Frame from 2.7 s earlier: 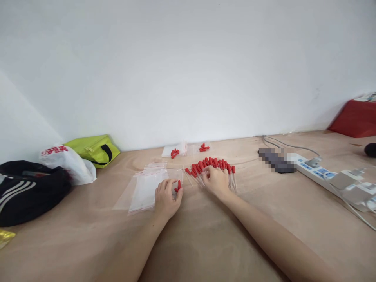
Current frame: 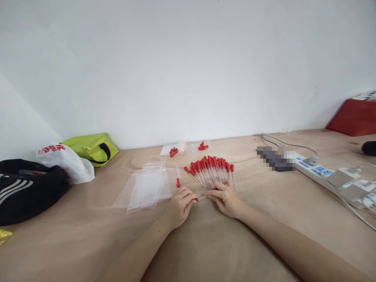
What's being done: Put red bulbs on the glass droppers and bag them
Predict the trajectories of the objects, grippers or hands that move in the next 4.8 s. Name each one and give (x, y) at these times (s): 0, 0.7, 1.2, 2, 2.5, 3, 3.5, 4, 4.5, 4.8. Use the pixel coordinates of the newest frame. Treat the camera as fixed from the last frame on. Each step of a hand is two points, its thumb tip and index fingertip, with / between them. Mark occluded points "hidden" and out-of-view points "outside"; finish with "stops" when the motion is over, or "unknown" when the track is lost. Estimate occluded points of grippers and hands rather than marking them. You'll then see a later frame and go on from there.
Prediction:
red rubber bulb: (196, 200) (195, 202) (192, 187) hidden hidden hidden hidden hidden hidden hidden
clear glass dropper tube: (203, 197) (203, 200) (200, 191) hidden hidden hidden hidden hidden hidden hidden
red rubber bulb: (178, 183) (178, 183) (178, 184) (177, 185) (174, 186) (188, 187) (194, 191) (196, 200) (194, 201) (194, 203)
clear glass dropper tube: hidden hidden hidden hidden hidden (213, 187) (204, 192) (206, 197) (205, 199) (205, 202)
left hand: (196, 199)/(199, 202) (198, 201)/(199, 206) (189, 190)/(190, 183) (180, 187)/(180, 183) (174, 188)/(177, 185) (185, 190)/(190, 185) (192, 194)/(198, 191) (197, 199)/(201, 202) (198, 201)/(201, 203) (199, 203)/(200, 205)
right hand: (212, 195)/(203, 196) (208, 199)/(205, 204) (204, 192)/(205, 197) (187, 173)/(188, 175) (183, 173)/(182, 175) (220, 191)/(214, 188) (213, 195)/(207, 195) (214, 196)/(205, 198) (214, 198)/(208, 200) (211, 199)/(208, 206)

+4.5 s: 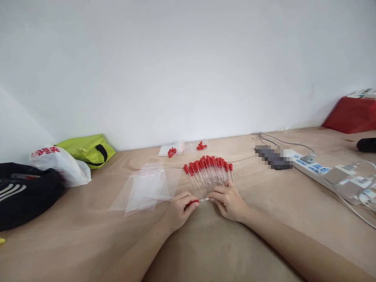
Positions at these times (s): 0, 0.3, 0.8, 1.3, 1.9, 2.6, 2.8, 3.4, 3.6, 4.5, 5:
clear zip bag: hidden hidden hidden hidden (168, 181) (167, 184) (166, 185) (185, 203) (183, 205) (188, 206) (189, 206)
left hand: (197, 201)/(200, 204) (198, 204)/(200, 206) (196, 201)/(199, 202) (189, 195)/(181, 181) (187, 194)/(177, 182) (164, 186)/(160, 182) (163, 185)/(163, 183) (185, 221)/(189, 200) (196, 226)/(196, 201) (193, 223)/(198, 200) (193, 223)/(198, 200)
right hand: (213, 198)/(207, 200) (210, 200)/(207, 206) (206, 200)/(205, 205) (198, 175)/(197, 178) (199, 190)/(206, 194) (214, 195)/(220, 202) (225, 194)/(232, 202) (218, 209)/(214, 205) (214, 219)/(206, 204) (215, 220)/(206, 210) (214, 227)/(205, 212)

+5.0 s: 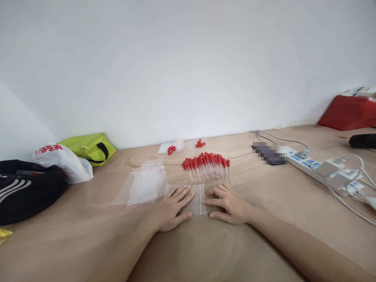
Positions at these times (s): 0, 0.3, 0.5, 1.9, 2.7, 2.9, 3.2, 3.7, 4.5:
clear zip bag: (187, 200) (190, 202) (191, 202) (205, 204) (205, 203) (205, 202) (204, 203) (206, 202) (207, 202)
glass dropper with red bulb: hidden hidden hidden (218, 160) (224, 185) (220, 193) (209, 202) (210, 201) (210, 204)
left hand: (191, 215)/(196, 194) (200, 220)/(202, 196) (201, 219)/(201, 194) (196, 213)/(200, 196) unknown
right hand: (211, 218)/(202, 205) (213, 233)/(200, 209) (215, 238)/(198, 212) (218, 145)/(217, 147) (231, 178)/(232, 181) (224, 191)/(226, 191) (215, 202)/(217, 200) (217, 201)/(218, 201) (212, 158)/(215, 158)

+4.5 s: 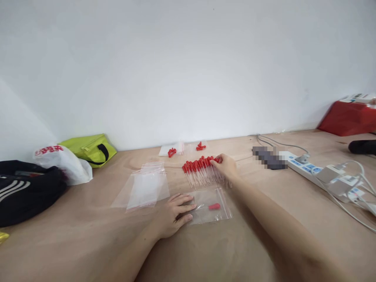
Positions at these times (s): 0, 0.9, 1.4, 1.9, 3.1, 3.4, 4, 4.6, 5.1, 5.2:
glass dropper with red bulb: (218, 162) (239, 183) (226, 189) (210, 204) (210, 203) (210, 203) (210, 203) hidden hidden hidden
glass dropper with red bulb: hidden hidden hidden hidden (233, 170) (241, 181) (223, 191) (208, 199) stops
left hand: (191, 216)/(198, 208) (192, 217)/(198, 206) (192, 216)/(196, 199) (193, 217)/(197, 201) (192, 217)/(197, 205) (193, 216)/(197, 204) (192, 216)/(195, 201) (192, 216)/(195, 201) stops
right hand: (213, 161)/(216, 161) (247, 171)/(244, 171) (233, 184)/(233, 184) (221, 199)/(219, 204) (228, 168)/(232, 158) (239, 177)/(245, 170) (225, 190)/(225, 188) (216, 199)/(213, 199) (223, 169)/(223, 165) (221, 168)/(222, 164)

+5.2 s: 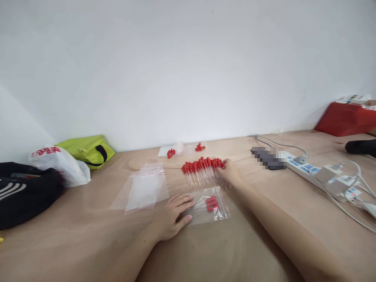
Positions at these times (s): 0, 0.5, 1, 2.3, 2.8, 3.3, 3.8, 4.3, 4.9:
glass dropper with red bulb: (224, 167) (229, 164) (235, 181) (208, 197) stops
glass dropper with red bulb: hidden hidden hidden hidden (228, 170) (229, 171) (234, 182) (231, 183) (219, 193)
right hand: (220, 169)/(221, 165) (226, 169)/(229, 160) (233, 178)/(237, 173) (214, 193)/(214, 195) (223, 177)/(224, 176) (228, 171)/(228, 163) (230, 182)/(237, 171) (233, 180)/(234, 178) (218, 195)/(220, 191)

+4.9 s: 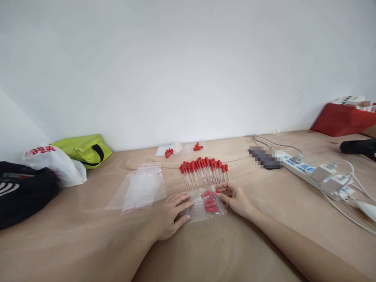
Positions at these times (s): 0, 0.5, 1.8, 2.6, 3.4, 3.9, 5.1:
clear zip bag: (203, 204) (203, 203) (207, 194) (241, 167) stops
glass dropper with red bulb: (216, 193) (205, 196) hidden hidden hidden hidden hidden
clear zip bag: hidden hidden (149, 186) (149, 185) (200, 212) (202, 211) (202, 209)
glass dropper with red bulb: hidden hidden (227, 172) (227, 172) (230, 165) (228, 183) (207, 207)
left hand: (188, 216)/(196, 204) (189, 216)/(196, 202) (171, 194)/(173, 187) (155, 192)/(157, 189) (190, 229)/(198, 214) (189, 230)/(199, 214) (193, 223)/(199, 205)
right hand: (216, 195)/(217, 191) (213, 194)/(212, 198) (220, 183)/(221, 189) (241, 172)/(248, 166) (228, 170)/(229, 159) (225, 181)/(231, 172) (213, 210)/(212, 206)

